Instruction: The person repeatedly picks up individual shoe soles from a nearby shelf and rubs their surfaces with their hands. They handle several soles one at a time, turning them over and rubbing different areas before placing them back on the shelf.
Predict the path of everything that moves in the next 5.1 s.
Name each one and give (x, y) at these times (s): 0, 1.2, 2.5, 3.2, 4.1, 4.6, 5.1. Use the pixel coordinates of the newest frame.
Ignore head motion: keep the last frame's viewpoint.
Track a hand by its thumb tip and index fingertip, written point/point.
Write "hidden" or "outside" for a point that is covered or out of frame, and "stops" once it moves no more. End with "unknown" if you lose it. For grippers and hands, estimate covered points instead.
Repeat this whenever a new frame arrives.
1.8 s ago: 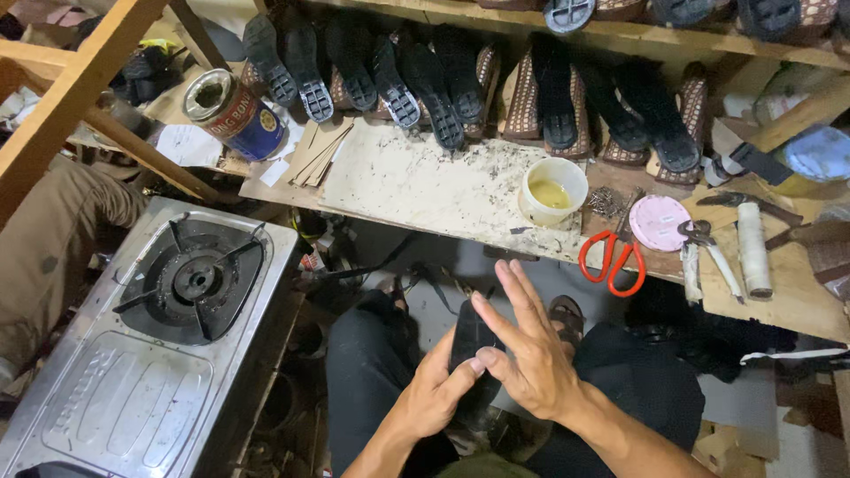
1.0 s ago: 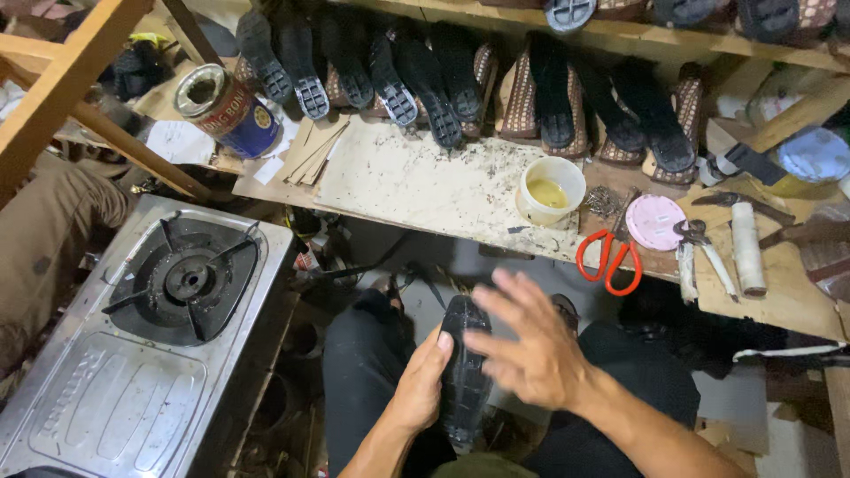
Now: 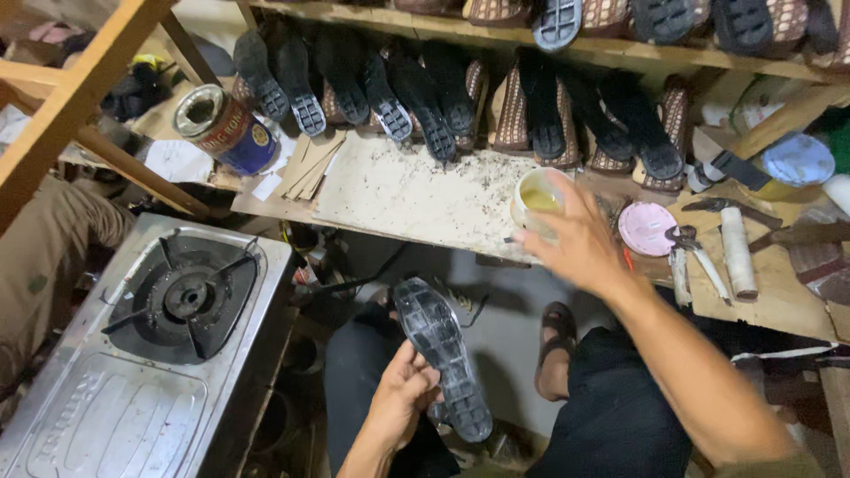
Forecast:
black rubber shoe sole: (444, 358) (460, 353) (440, 350) (440, 315) (433, 320) (470, 363) (456, 362)
left hand: (438, 373)/(441, 331) (450, 367)/(459, 315) (432, 378)/(443, 320) (436, 339)/(440, 292) (427, 364)/(426, 337) (465, 381)/(476, 333) (434, 363)/(448, 328)
right hand: (515, 244)/(527, 214) (495, 375)/(475, 362) (528, 224)/(536, 219) (497, 360)/(473, 339) (508, 334)/(511, 268) (489, 301)/(479, 261) (510, 219)/(531, 205)

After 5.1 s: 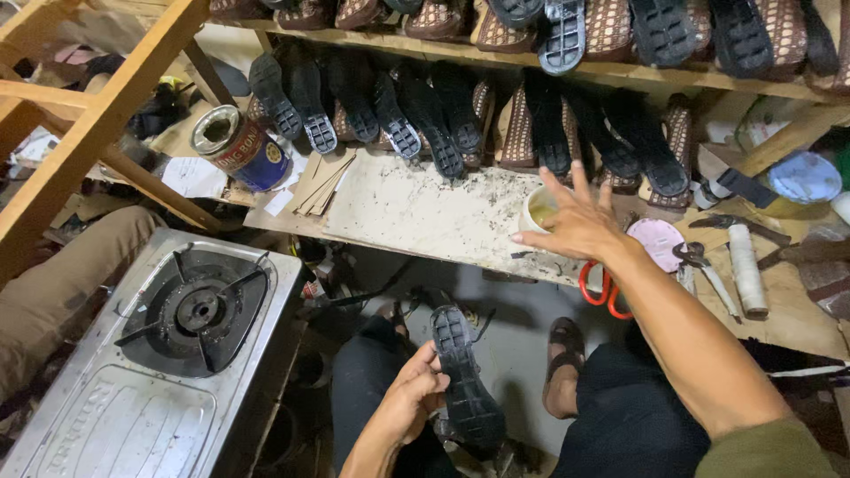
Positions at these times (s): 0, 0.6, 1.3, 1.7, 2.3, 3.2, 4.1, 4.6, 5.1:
black rubber shoe sole: (465, 378) (479, 385) (482, 388) (463, 376) (440, 381) (465, 379) (453, 362) (444, 356) (464, 399)
left hand: (442, 379)/(456, 344) (452, 374)/(476, 332) (459, 370)/(482, 331) (438, 354)/(458, 326) (434, 392)/(444, 350) (454, 395)/(469, 333) (443, 394)/(453, 327) (433, 386)/(443, 322) (455, 406)/(477, 365)
right hand: (517, 236)/(538, 223) (512, 358)/(481, 340) (519, 352)/(490, 347) (518, 347)/(489, 347) (534, 253)/(554, 233) (519, 390)/(486, 390) (510, 383)/(484, 379) (522, 385)/(495, 376) (518, 356)/(462, 342)

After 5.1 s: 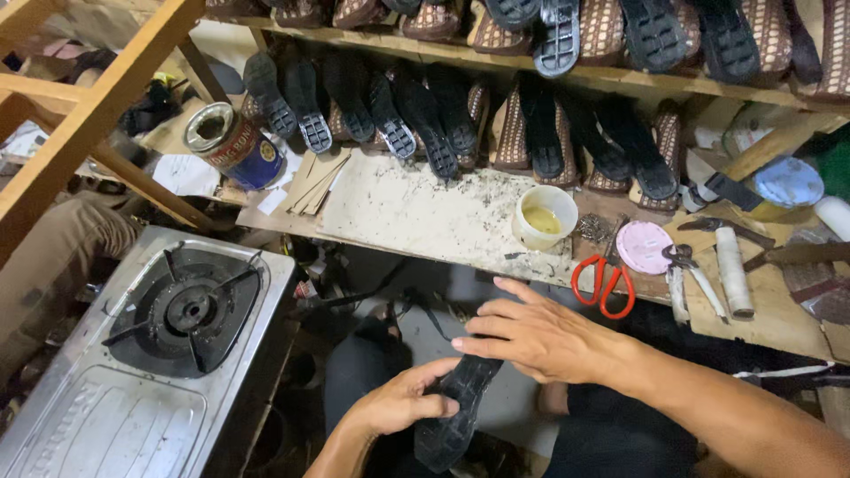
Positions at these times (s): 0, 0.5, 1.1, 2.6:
black rubber shoe sole: (460, 398) (489, 108) (485, 110) (501, 114)
black rubber shoe sole: (541, 126) (541, 126) (541, 126) (628, 126)
left hand: (451, 404)/(472, 365) (389, 334)/(379, 311) (373, 321)/(366, 305) (399, 306)/(393, 292)
right hand: (513, 355)/(458, 341) (499, 149)/(535, 84) (481, 134)/(501, 87) (635, 171)/(658, 104)

